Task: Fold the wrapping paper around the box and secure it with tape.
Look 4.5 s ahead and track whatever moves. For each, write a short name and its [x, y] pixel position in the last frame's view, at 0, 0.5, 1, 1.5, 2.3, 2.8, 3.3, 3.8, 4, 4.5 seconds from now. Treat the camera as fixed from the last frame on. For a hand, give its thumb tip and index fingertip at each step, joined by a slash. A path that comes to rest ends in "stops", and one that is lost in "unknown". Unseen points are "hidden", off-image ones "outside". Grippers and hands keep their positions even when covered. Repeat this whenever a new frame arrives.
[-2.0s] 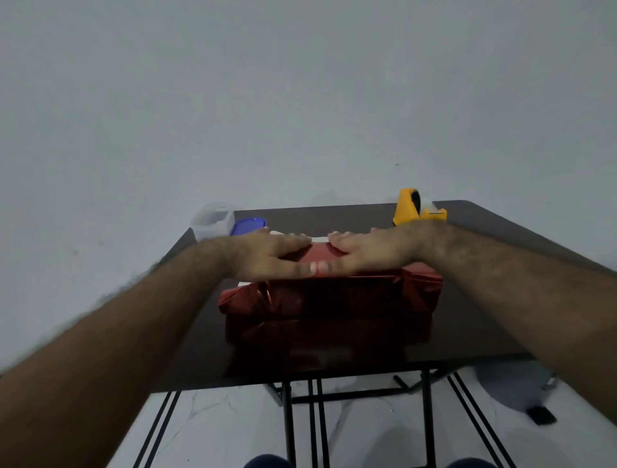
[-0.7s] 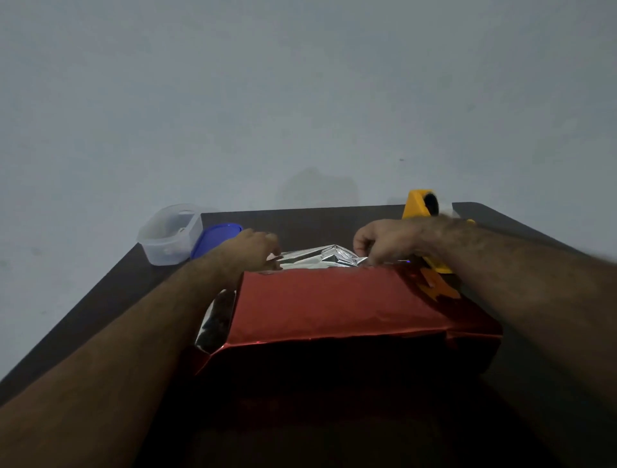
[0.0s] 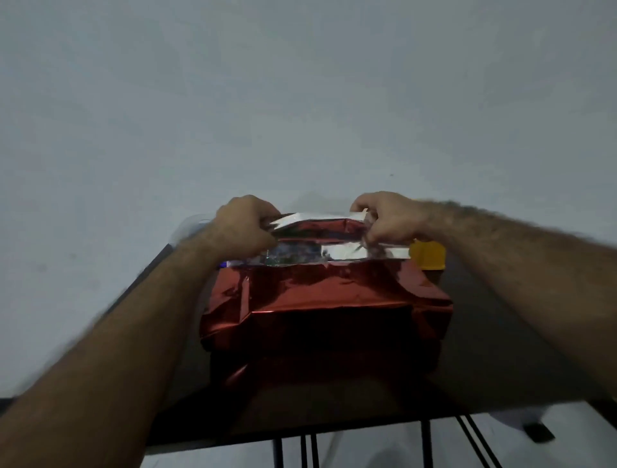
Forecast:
box in red foil wrapping paper: [326, 294] [331, 312] [321, 316] [330, 309] [332, 291] [331, 284] [332, 279] stops
left hand: [272, 244]/[280, 233] [248, 279]/[274, 274] [237, 294]/[271, 271] [334, 315]/[309, 286] [321, 302]/[311, 278] [318, 305]/[312, 279] [323, 299]/[316, 275] [336, 295]/[320, 278] stops
right hand: [371, 247]/[358, 226] [397, 278]/[385, 275] [345, 323]/[336, 276] [350, 317]/[349, 288] [352, 300]/[350, 271] [354, 299]/[352, 271] [355, 293]/[352, 269] [356, 287]/[354, 270] [416, 205]/[406, 209] [432, 225]/[434, 225]

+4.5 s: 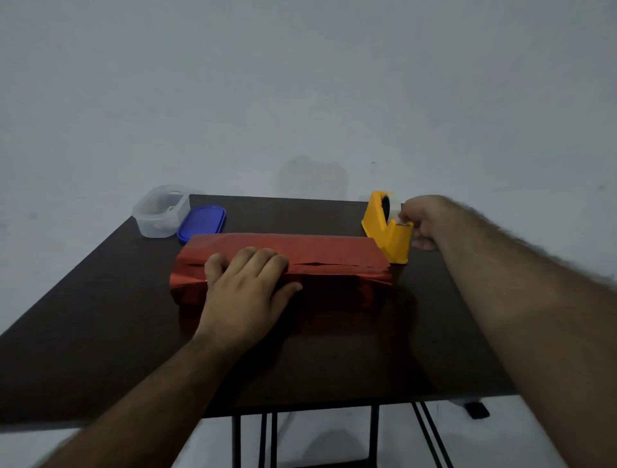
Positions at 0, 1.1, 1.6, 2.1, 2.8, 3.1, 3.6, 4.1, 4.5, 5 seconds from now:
piece of clear tape: hidden hidden hidden [307, 211] [297, 220] [262, 220] [284, 240] [288, 258] [291, 262] [286, 266]
left hand: [295, 282]/[283, 267] [296, 284]/[282, 265] [294, 280]/[276, 253] [293, 217]/[289, 215] [286, 233]/[289, 240] [259, 231]/[261, 239] [279, 242]/[282, 251] [281, 263]/[278, 261] [281, 266]/[279, 263] [281, 270]/[279, 268]
right hand: [401, 220]/[404, 220] [397, 234]/[411, 234] [398, 217]/[399, 228] [306, 213]/[305, 216] [306, 203]/[315, 199] [302, 283]/[302, 229] [313, 277]/[308, 262] [308, 282]/[311, 248] [298, 276]/[290, 234] [298, 273]/[282, 252]

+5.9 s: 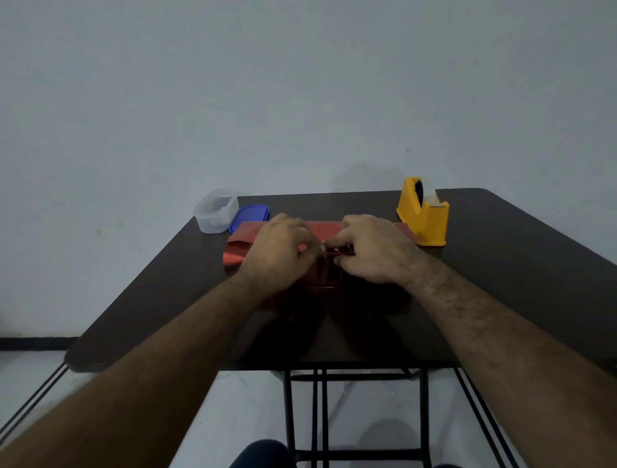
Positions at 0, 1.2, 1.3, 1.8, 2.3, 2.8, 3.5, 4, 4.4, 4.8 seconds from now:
box in red foil wrapping paper: [322, 254] [322, 251] [327, 250] [307, 245] stops
piece of clear tape: hidden hidden hidden hidden hidden hidden [437, 218] [428, 198] [399, 194] [369, 194]
left hand: [324, 246]/[324, 245] [326, 255]/[313, 252] [329, 238]/[323, 235] [432, 201]/[423, 202] [429, 207]/[420, 209] [426, 207]/[420, 216] [418, 210]/[416, 211] [420, 186]/[413, 190] [392, 191]/[391, 190] [351, 188]/[349, 193]
right hand: [329, 255]/[318, 239] [347, 246]/[356, 242] [375, 215]/[380, 221] [434, 195]/[442, 197] [436, 200]/[433, 200] [430, 217]/[435, 214] [432, 220]/[450, 218] [424, 203]/[434, 202] [403, 196]/[405, 193] [393, 197]/[396, 186]

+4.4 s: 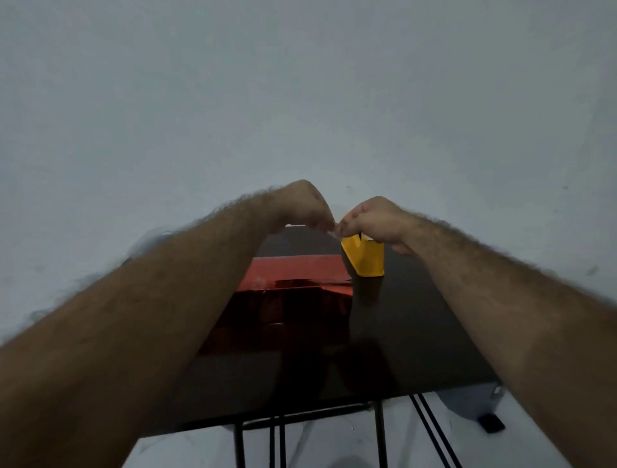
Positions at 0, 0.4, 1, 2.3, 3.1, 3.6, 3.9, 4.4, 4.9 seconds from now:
box in red foil wrapping paper: [270, 290] [270, 290] [257, 296] [259, 303] [260, 298] [255, 298] [252, 295] [248, 297] [247, 296]
piece of clear tape: [335, 233] [307, 233] [301, 262] [298, 278] [299, 279] [299, 282] [300, 280] [295, 280] [295, 280]
left hand: [328, 230]/[328, 228] [291, 228]/[289, 233] [286, 261]/[286, 262] [285, 279]/[283, 278] [290, 259]/[295, 258] [286, 283]/[301, 279] [309, 306]/[305, 274] [306, 313]/[290, 272] [296, 292]/[274, 261]
right hand: [339, 234]/[341, 231] [330, 235]/[332, 225] [313, 293]/[319, 268] [316, 293]/[310, 273] [315, 294]/[310, 273] stops

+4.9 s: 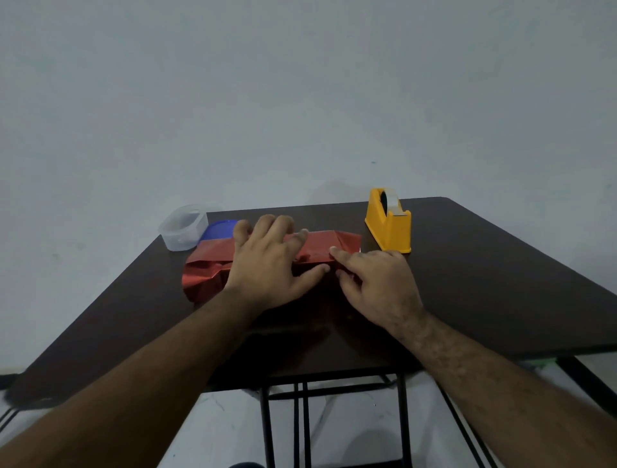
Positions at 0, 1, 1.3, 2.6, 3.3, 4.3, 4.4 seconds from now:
box in red foil wrapping paper: [274, 265] [285, 244] [285, 244] [285, 244] [285, 244] [257, 264] [255, 266]
piece of clear tape: hidden hidden hidden [408, 207] [307, 196] [243, 245] [240, 245]
left hand: [322, 264]/[299, 235] [395, 215]/[390, 212] [396, 213]/[392, 207] [403, 197]/[397, 196] [296, 193]/[302, 198] [217, 274]/[226, 256] [213, 272]/[225, 256]
right hand: [339, 270]/[335, 245] [403, 228]/[410, 221] [403, 228]/[411, 221] [419, 216]/[415, 215] [319, 195]/[317, 202] [257, 242]/[259, 248] [253, 243]/[256, 246]

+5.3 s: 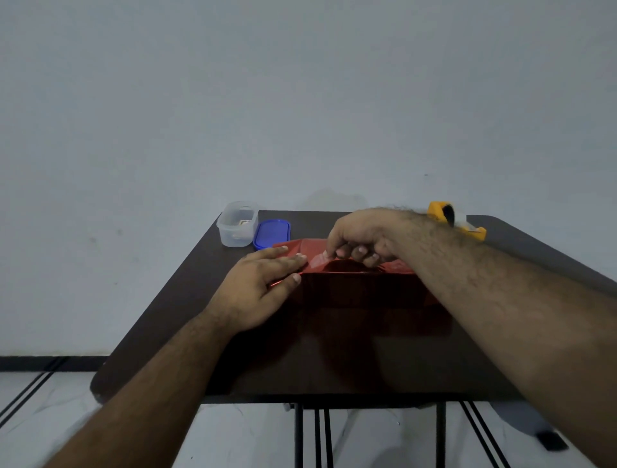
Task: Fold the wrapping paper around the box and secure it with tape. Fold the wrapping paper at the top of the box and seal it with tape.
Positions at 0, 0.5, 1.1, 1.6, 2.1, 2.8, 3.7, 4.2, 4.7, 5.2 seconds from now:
box in red foil wrapping paper: [359, 273] [357, 274] [358, 277] [350, 278] [355, 280] [363, 280] [376, 220] [392, 210] [397, 213] [393, 211]
left hand: [295, 275]/[304, 256] [295, 275]/[304, 259] [295, 277]/[305, 259] [296, 279]/[306, 259] [295, 282]/[304, 257] [300, 293]/[288, 238] [369, 244]/[353, 215] [351, 207]/[334, 177] [357, 143]/[360, 144] [354, 169]/[354, 167]
right hand: [332, 259]/[337, 253] [319, 262]/[326, 261] [343, 251]/[352, 253] [314, 262]/[330, 255] [361, 255]/[373, 256] [333, 306]/[343, 217] [400, 178]/[358, 197] [414, 171]/[405, 176] [418, 168]/[403, 168] [396, 165]/[393, 174]

